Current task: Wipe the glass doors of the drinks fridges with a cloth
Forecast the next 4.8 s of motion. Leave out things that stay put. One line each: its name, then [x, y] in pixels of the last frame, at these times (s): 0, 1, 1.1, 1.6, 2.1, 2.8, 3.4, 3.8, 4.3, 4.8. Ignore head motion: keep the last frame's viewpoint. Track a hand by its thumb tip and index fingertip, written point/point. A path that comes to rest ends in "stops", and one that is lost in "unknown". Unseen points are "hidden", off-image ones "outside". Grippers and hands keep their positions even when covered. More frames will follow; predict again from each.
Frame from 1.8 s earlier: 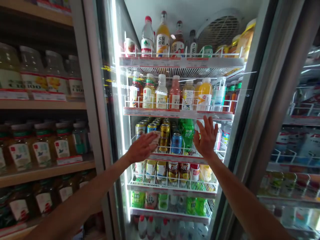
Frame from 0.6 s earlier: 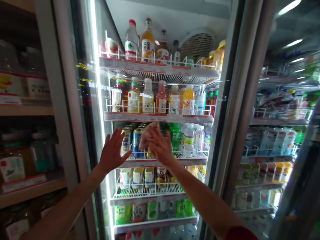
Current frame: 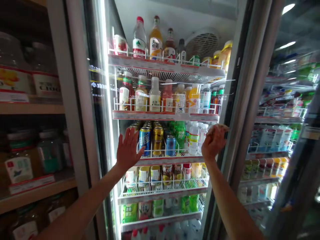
crumpled beige cleaning cloth: [217, 130] [191, 143] [175, 155] [186, 163] [198, 171] [156, 205] [189, 208] [181, 209] [151, 220] [129, 225]
left hand: [145, 146]/[138, 132] [141, 159]/[137, 146] [138, 166]/[137, 151] [131, 179]/[132, 163] [131, 194]/[130, 183] [133, 218]/[130, 215] [132, 224]/[129, 223] [133, 228]/[132, 223] [150, 225]/[151, 217] [137, 226]/[136, 218]
right hand: [200, 135]/[203, 127] [187, 154]/[188, 145] [178, 166]/[173, 158] unknown

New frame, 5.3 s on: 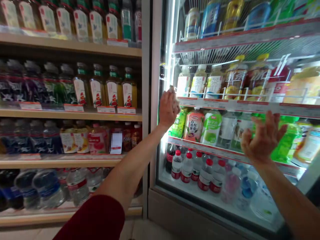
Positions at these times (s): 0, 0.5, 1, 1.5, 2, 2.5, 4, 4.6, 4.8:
crumpled beige cleaning cloth: [173, 100] [182, 98] [215, 129] [199, 108] outside hidden [275, 115] [250, 123] [257, 132]
left hand: [184, 110]/[184, 96] [183, 109]/[183, 95] [199, 123]/[208, 109] [198, 126]/[193, 105] [186, 130]/[183, 111] stops
right hand: [244, 130]/[251, 117] [242, 131]/[245, 120] [243, 133]/[245, 121] [192, 123]/[192, 112] [292, 125]/[306, 113] unknown

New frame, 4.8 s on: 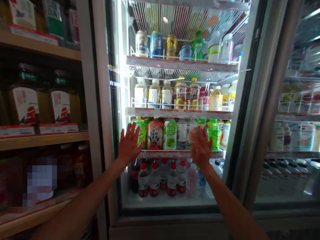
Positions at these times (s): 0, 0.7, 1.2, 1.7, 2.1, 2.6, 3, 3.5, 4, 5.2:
crumpled beige cleaning cloth: [197, 133] [155, 157] [156, 133] [156, 121] [157, 128] [160, 164] [164, 161] [183, 141] [208, 143] [165, 122]
left hand: [145, 140]/[140, 126] [139, 149]/[138, 137] [132, 155]/[133, 143] [128, 156]/[130, 145] [130, 155]/[130, 144] [143, 154]/[144, 143] [151, 155]/[152, 143] [157, 154]/[159, 142] [159, 153]/[161, 142] [131, 155]/[132, 143]
right hand: [191, 144]/[190, 134] [163, 159]/[155, 150] [155, 149]/[149, 139] [150, 141]/[146, 130] [155, 147]/[149, 137] [166, 164]/[157, 159] [169, 160]/[162, 155] [187, 153]/[182, 146] [201, 153]/[200, 144] [159, 144]/[154, 134]

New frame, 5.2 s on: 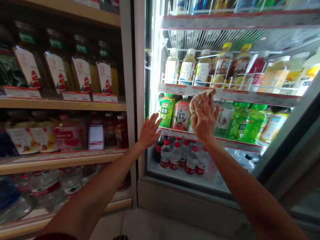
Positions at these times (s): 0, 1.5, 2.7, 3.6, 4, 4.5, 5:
crumpled beige cleaning cloth: [201, 101] [161, 102] [204, 140] [311, 120] [294, 119] [222, 132] [220, 120]
left hand: [161, 130]/[162, 119] [144, 127]/[148, 115] [194, 128]/[202, 117] [194, 129]/[201, 117] [194, 129]/[200, 117] [196, 129]/[203, 117] [186, 125]/[189, 112]
right hand: [190, 124]/[187, 112] [162, 120]/[153, 112] [211, 139]/[204, 131] [283, 138]/[292, 123] [254, 139]/[251, 126] [229, 136]/[227, 126] [216, 130]/[212, 121]

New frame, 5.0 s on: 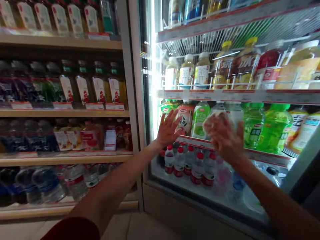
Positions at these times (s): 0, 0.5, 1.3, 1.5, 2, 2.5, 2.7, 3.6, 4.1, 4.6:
crumpled beige cleaning cloth: [215, 123] [201, 100] [176, 110] [174, 121] [177, 109] [170, 128] [178, 110] [180, 110] [171, 119] [177, 108]
left hand: [180, 128]/[182, 115] [162, 127]/[162, 115] [157, 129]/[159, 119] stops
right hand: [213, 135]/[206, 125] [191, 123]/[186, 110] [174, 127]/[166, 117] [176, 131]/[167, 122] [175, 126]/[167, 116] [176, 130]/[166, 121] [178, 127]/[169, 117] [180, 126]/[171, 117] [175, 128]/[166, 120] [178, 125]/[168, 115]

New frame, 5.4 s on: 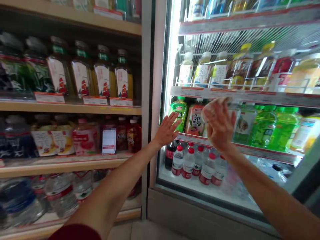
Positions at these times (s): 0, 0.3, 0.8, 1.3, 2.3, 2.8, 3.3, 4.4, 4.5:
crumpled beige cleaning cloth: [214, 109] [217, 104] [186, 132] [206, 103] [209, 101] [249, 133] [205, 142] [198, 122] [200, 120]
left hand: [178, 131]/[182, 120] [178, 131]/[182, 121] [178, 131]/[182, 121] [174, 133]/[178, 123] [172, 134]/[177, 125] [179, 136]/[183, 126] [180, 136]/[184, 125] [190, 143]/[195, 131] [196, 143]/[200, 130]
right hand: [206, 129]/[201, 118] [205, 129]/[201, 117] [194, 132]/[185, 125] [195, 128]/[190, 118] [195, 124]/[190, 112] [239, 146]/[243, 133] [222, 150]/[219, 139] [197, 134]/[199, 120] [196, 137]/[200, 123]

